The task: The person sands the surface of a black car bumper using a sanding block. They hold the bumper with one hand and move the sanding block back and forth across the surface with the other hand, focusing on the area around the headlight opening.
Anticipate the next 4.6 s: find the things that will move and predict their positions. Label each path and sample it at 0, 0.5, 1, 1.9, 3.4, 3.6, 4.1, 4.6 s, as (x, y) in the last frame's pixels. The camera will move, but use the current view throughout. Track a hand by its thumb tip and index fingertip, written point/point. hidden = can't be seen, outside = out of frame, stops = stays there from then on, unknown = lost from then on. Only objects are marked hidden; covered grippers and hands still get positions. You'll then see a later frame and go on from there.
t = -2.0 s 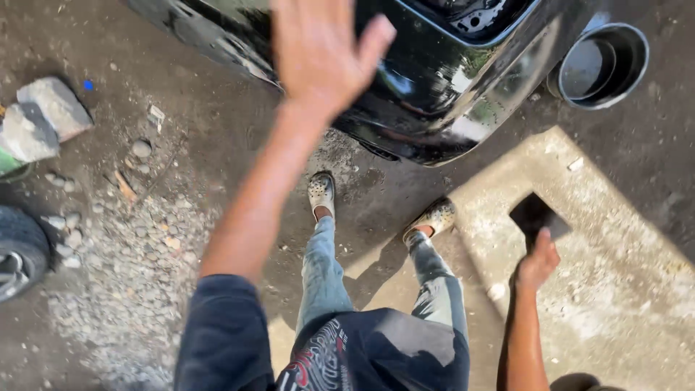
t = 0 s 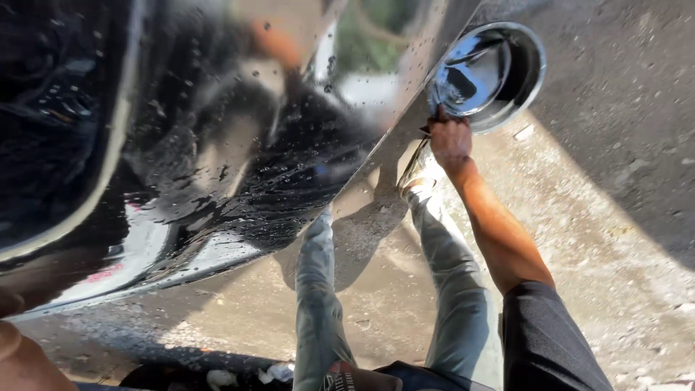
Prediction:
dark gray sanding pad: (439, 119) (464, 133) (501, 191) hidden (329, 292) (325, 295) (318, 279) (113, 318)
right hand: (435, 123)/(434, 124) (437, 122)/(434, 124) (520, 178)/(505, 184) unknown

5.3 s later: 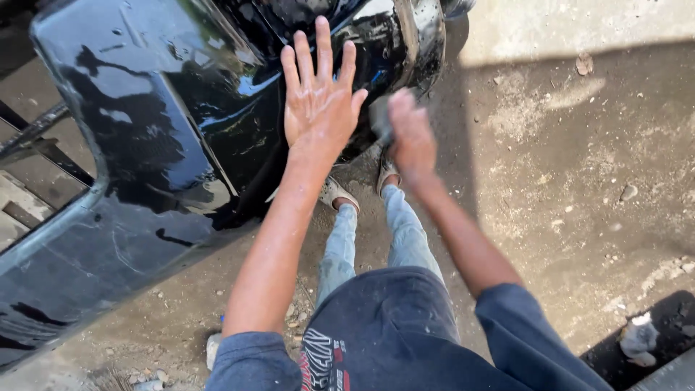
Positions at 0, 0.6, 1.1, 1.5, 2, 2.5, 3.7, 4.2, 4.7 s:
dark gray sanding pad: (384, 117) (355, 161) (368, 136) (387, 123) (412, 87) (379, 127) (404, 98) (412, 73) (371, 136)
left hand: (362, 91)/(347, 37) (368, 88)/(357, 34) (367, 87)/(356, 33) (365, 87)/(355, 33) (366, 83)/(352, 30) (365, 84)/(350, 30) (370, 91)/(351, 23) (369, 87)/(353, 28) (363, 82)/(351, 32)
right hand: (400, 130)/(389, 99) (395, 135)/(390, 103) (391, 136)/(380, 115) (403, 141)/(388, 109) (418, 124)/(416, 85) (405, 131)/(403, 95) (415, 127)/(409, 85) (415, 109)/(412, 66) (395, 131)/(389, 98)

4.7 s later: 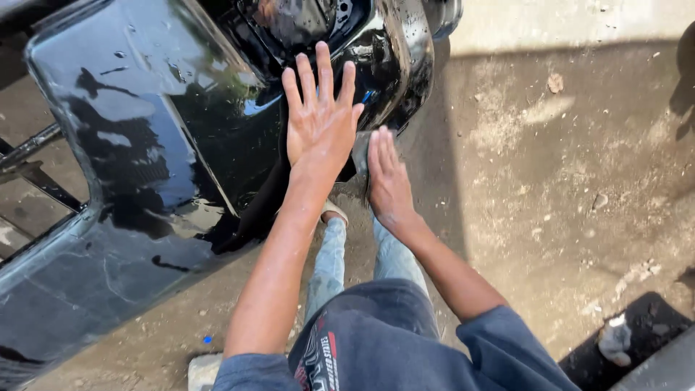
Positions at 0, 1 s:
dark gray sanding pad: (366, 152) (406, 106)
right hand: (389, 148)/(384, 116) (412, 126)/(419, 92)

